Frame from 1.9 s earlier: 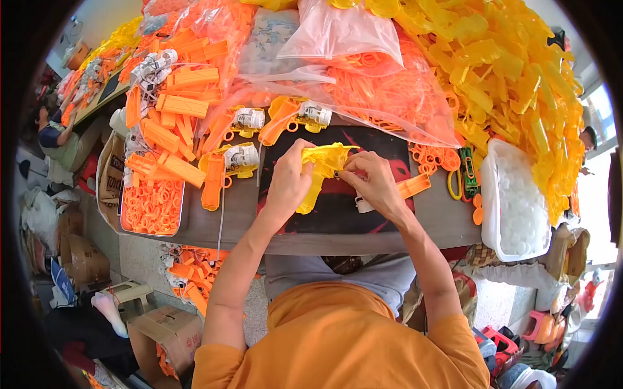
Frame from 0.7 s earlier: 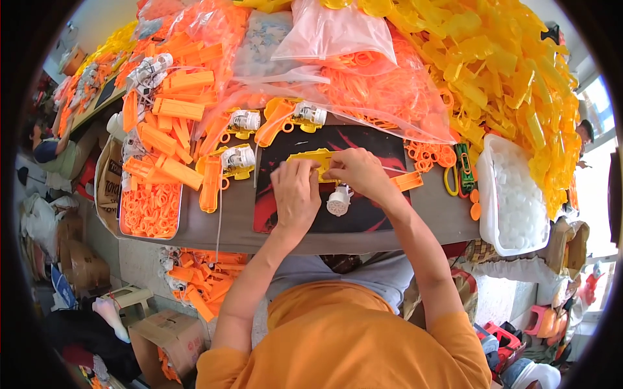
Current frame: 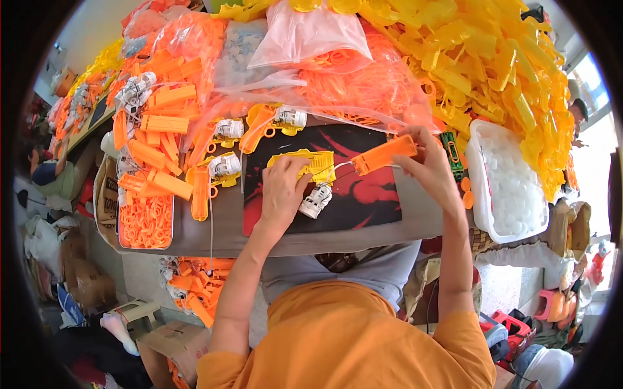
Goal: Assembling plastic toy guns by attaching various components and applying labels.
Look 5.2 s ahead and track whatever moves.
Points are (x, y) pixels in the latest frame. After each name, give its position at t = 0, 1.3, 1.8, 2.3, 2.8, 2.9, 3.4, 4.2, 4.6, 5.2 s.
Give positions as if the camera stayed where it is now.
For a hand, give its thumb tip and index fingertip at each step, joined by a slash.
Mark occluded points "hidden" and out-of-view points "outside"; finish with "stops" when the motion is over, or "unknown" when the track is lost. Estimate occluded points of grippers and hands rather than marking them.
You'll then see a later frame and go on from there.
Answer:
yellow toy gun shell: (311, 163) (297, 164) (292, 164) (289, 163) (286, 163) (290, 162) (293, 162) (300, 161) stops
orange battery compartment: (385, 156) (288, 183) (288, 181) (289, 179) (289, 180) (290, 181) (280, 176) (286, 173) stops
white motor with tube: (316, 200) (314, 199) (316, 189) (316, 189) (316, 189) (316, 189) (316, 189) (316, 189) (327, 180) (326, 163)
left hand: (306, 176)/(303, 171) (294, 192)/(281, 172) (292, 188)/(279, 170) (294, 190)/(281, 169) (294, 191)/(282, 170) (294, 191)/(282, 168) (288, 186)/(279, 169) (296, 167)/(298, 160) (306, 177)/(304, 169) (305, 172)/(300, 154)
right hand: (392, 163)/(395, 145) (307, 211)/(320, 179) (313, 173)/(312, 158) (308, 168)/(302, 160) (306, 171)/(301, 160) (314, 171)/(308, 156) (312, 174)/(309, 164) (312, 178)/(308, 164) (329, 190)/(319, 169) (339, 135)/(338, 161)

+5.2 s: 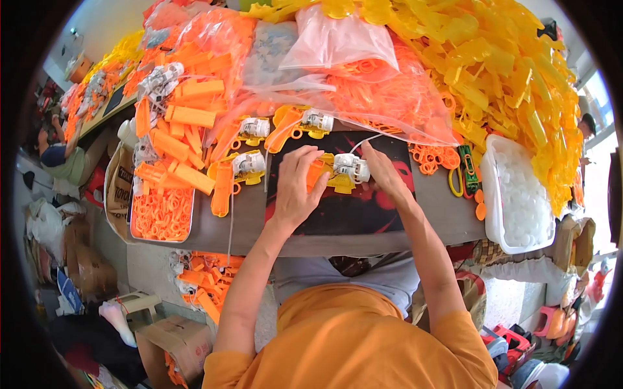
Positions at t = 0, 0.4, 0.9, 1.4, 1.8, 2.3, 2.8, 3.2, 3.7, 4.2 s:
yellow toy gun shell: (328, 167) (340, 173) (341, 172) (339, 172) (342, 172) (339, 166) (337, 167) (336, 165) (338, 176) (334, 164)
orange battery compartment: (314, 175) (309, 186) (309, 188) (309, 203) (306, 204) (305, 190) (309, 188) (300, 193) (315, 177) (318, 178)
white motor with tube: (350, 168) (338, 156) (335, 162) (338, 158) (342, 159) (328, 150) (343, 153) (344, 151) (347, 164) (353, 166)
left hand: (331, 175)/(328, 157) (329, 168)/(333, 142) (328, 172)/(328, 146) (333, 168)/(333, 144) (332, 170)/(335, 146) (327, 163)/(325, 141) (330, 162)/(337, 139) (327, 162)/(339, 134) (332, 173)/(339, 151) (333, 180)/(323, 164)
right hand: (364, 142)/(360, 167) (363, 150)/(362, 140) (345, 230)/(343, 224) (340, 168)/(346, 165) (334, 185)/(336, 171) (341, 187)/(353, 142) (341, 180)/(355, 134) (333, 179)/(353, 133) (345, 187)/(358, 151) (420, 174)/(424, 170)

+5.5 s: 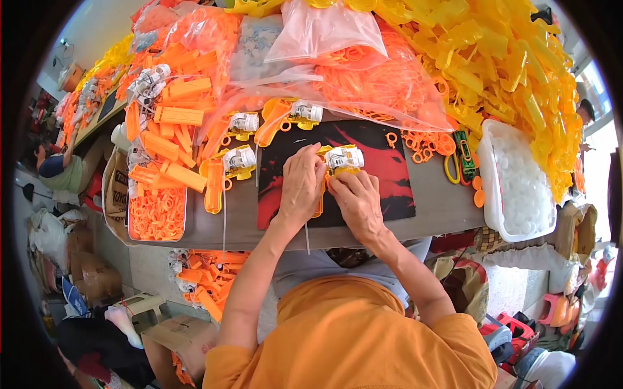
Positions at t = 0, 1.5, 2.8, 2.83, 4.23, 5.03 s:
yellow toy gun shell: (325, 158) (308, 155) (331, 115) (331, 115) (348, 114) (348, 114)
orange battery compartment: (320, 187) (307, 161) (329, 138) (330, 139) (339, 132) (339, 132)
white motor with tube: (345, 159) (330, 159) (369, 117) (370, 117) stops
yellow toy gun shell: hidden hidden hidden hidden (323, 170) (296, 182)
white motor with tube: hidden hidden hidden hidden (135, 90) (140, 53)
left hand: (322, 167)/(318, 146) (327, 186)/(329, 172) (299, 141)/(292, 116) (300, 142)/(293, 116) (165, 102)/(163, 100) (147, 57)/(139, 51)
right hand: (333, 193)/(331, 180) (339, 174)/(338, 155) (332, 135)/(336, 113) (331, 134)/(336, 113) (354, 168)/(350, 162) (341, 176)/(336, 169)

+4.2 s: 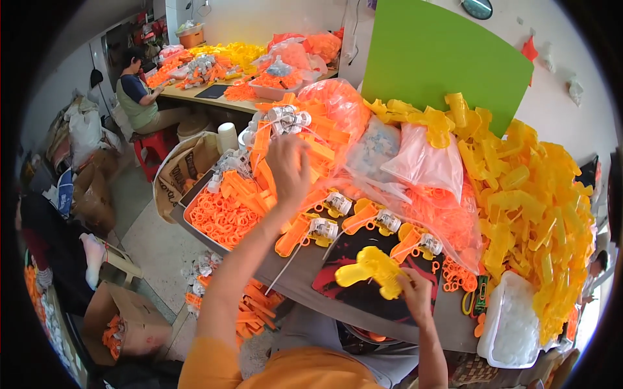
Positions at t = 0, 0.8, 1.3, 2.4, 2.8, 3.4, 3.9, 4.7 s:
yellow toy gun shell: (373, 269) (350, 268) (349, 269) (349, 269) (354, 274) (363, 271) (370, 274) (364, 259)
white motor with tube: (288, 121) (295, 89) (368, 121) (430, 305) (366, 287) stops
orange battery compartment: hidden hidden (347, 178) (424, 288) (432, 291) (432, 291) (432, 291) (411, 289)
left hand: (305, 150)/(305, 148) (295, 95)/(290, 85) (367, 122)/(359, 104) (388, 256)/(396, 240) (347, 272)/(350, 256) (355, 268)/(362, 258) (360, 266)/(370, 257) (363, 269)/(359, 266)
right hand: (399, 277)/(397, 272) (389, 278)/(387, 272) (391, 236)/(406, 215) (452, 271)/(449, 275) (379, 285)/(381, 283) (378, 283)/(382, 283) (380, 285)/(385, 284) (421, 304)/(427, 288)

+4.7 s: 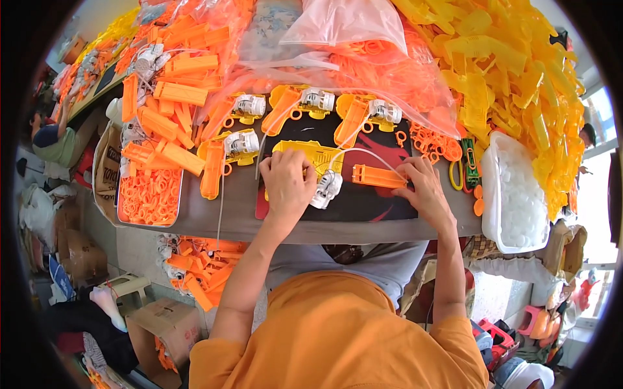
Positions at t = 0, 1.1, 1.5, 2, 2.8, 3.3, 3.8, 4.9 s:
orange battery compartment: (380, 177) (394, 159) (395, 158) (396, 161) (399, 161) (408, 165) (412, 162) (305, 186)
left hand: (313, 169)/(306, 167) (294, 151)/(302, 143) (299, 174)/(308, 156) (295, 171)/(300, 160) (313, 168)/(320, 158) (325, 154)/(335, 134) (349, 168)/(348, 160) (299, 171)/(305, 164)
right hand: (400, 190)/(401, 168) (410, 157)/(413, 147) (413, 157)/(415, 148) (412, 160)/(415, 150) (413, 161)/(416, 150) (416, 167)/(420, 155) (415, 164)/(420, 151) (305, 236)/(285, 226)

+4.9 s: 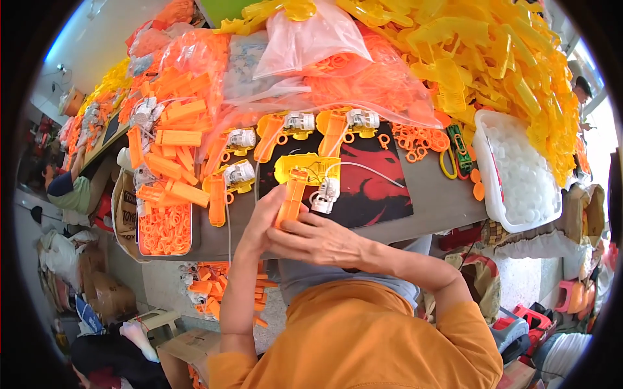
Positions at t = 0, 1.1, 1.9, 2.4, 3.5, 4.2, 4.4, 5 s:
yellow toy gun shell: (306, 168) (299, 166) (298, 166) (306, 169) (308, 165) (307, 166) (311, 173) (322, 173)
white motor with tube: (325, 195) (325, 195) (325, 195) (326, 193) (327, 184) (328, 180) (340, 178) (345, 185)
orange battery compartment: (290, 201) (300, 179) (300, 182) (295, 180) (297, 177) (298, 174) (300, 178) (306, 174)
left hand: (288, 190)/(296, 182) (302, 187)/(291, 170) (303, 188)/(294, 169) (299, 186)/(289, 168) (299, 185)/(294, 174) (301, 186)/(300, 174) (300, 189)/(299, 181) (319, 187)/(317, 177)
right hand: (304, 248)/(282, 241) (321, 174)/(318, 163) (311, 178)/(307, 164) (327, 187)/(327, 162) (321, 190)/(319, 168) (324, 190)/(322, 166) (339, 188)/(339, 162) (352, 192)/(351, 171)

